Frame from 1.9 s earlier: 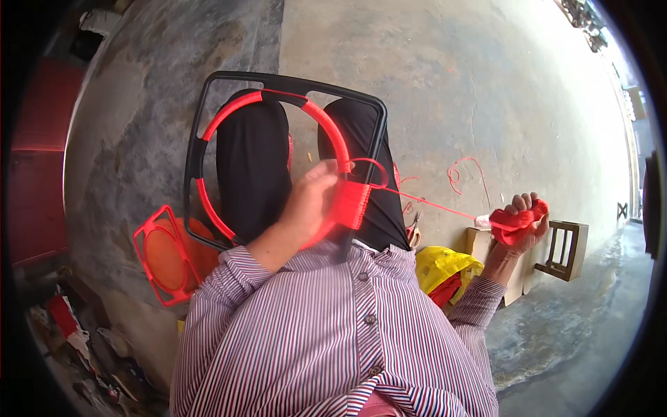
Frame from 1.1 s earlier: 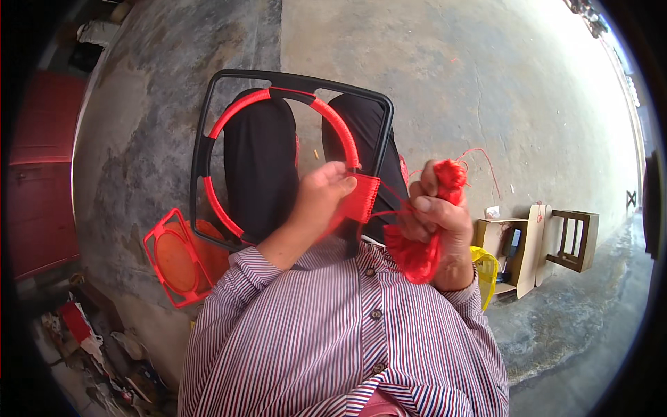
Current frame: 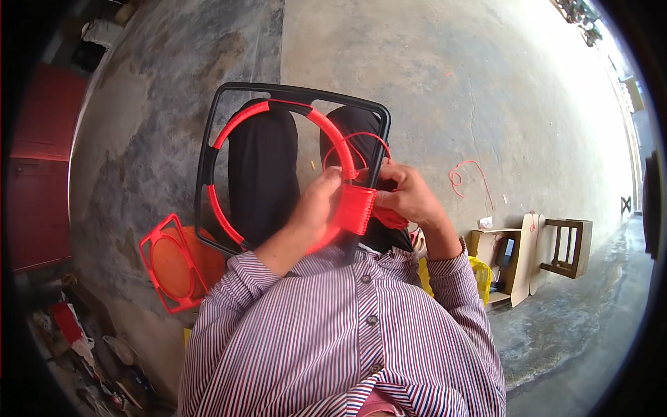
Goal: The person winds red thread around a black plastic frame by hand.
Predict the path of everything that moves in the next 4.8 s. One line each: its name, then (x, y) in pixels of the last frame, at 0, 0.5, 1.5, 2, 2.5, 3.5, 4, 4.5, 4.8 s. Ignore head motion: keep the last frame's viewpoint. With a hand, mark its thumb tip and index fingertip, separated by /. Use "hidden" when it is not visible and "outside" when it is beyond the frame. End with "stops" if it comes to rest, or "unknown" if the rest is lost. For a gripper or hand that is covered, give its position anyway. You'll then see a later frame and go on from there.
bundle of red thread: (390, 205) (343, 178) (425, 199) (412, 203) (475, 219) (340, 147) (364, 165) (508, 220) (408, 206)
left hand: (335, 168)/(353, 168) (324, 180)/(335, 175) (338, 187)/(362, 176) (337, 185)/(357, 181) (334, 170)/(356, 170) (330, 194)/(338, 165) (341, 186)/(352, 180) (340, 177)/(353, 163) (351, 190)/(358, 177)
right hand: (370, 190)/(363, 171) (345, 194)/(339, 165) (420, 177)/(419, 177) (410, 182)/(414, 187) (481, 199)/(477, 201) (397, 173)/(394, 167) (393, 186)/(392, 170) (515, 197)/(511, 186) (398, 195)/(399, 186)

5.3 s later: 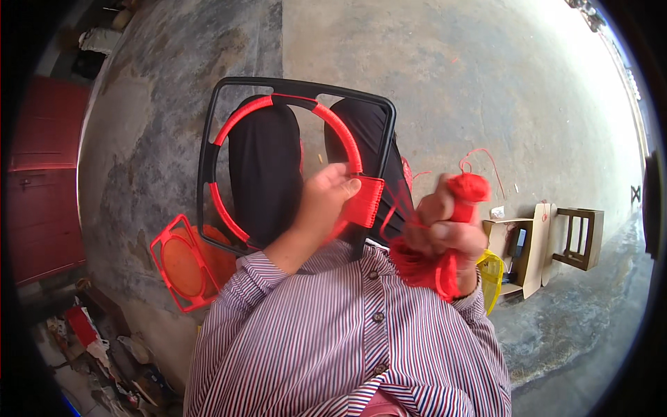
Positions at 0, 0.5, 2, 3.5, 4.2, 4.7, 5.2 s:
bundle of red thread: (443, 240) (411, 181) (426, 197) (425, 212) stops
left hand: (358, 179)/(359, 167) (318, 155)/(351, 159) (340, 174)/(363, 162) (344, 188)/(359, 172) (352, 188)/(364, 168) stops
right hand: (442, 228)/(446, 206) (412, 195)/(408, 175) (416, 185)/(412, 181) (429, 192)/(432, 200) (429, 192)/(430, 200) (428, 191)/(431, 200) (435, 184)/(431, 189)

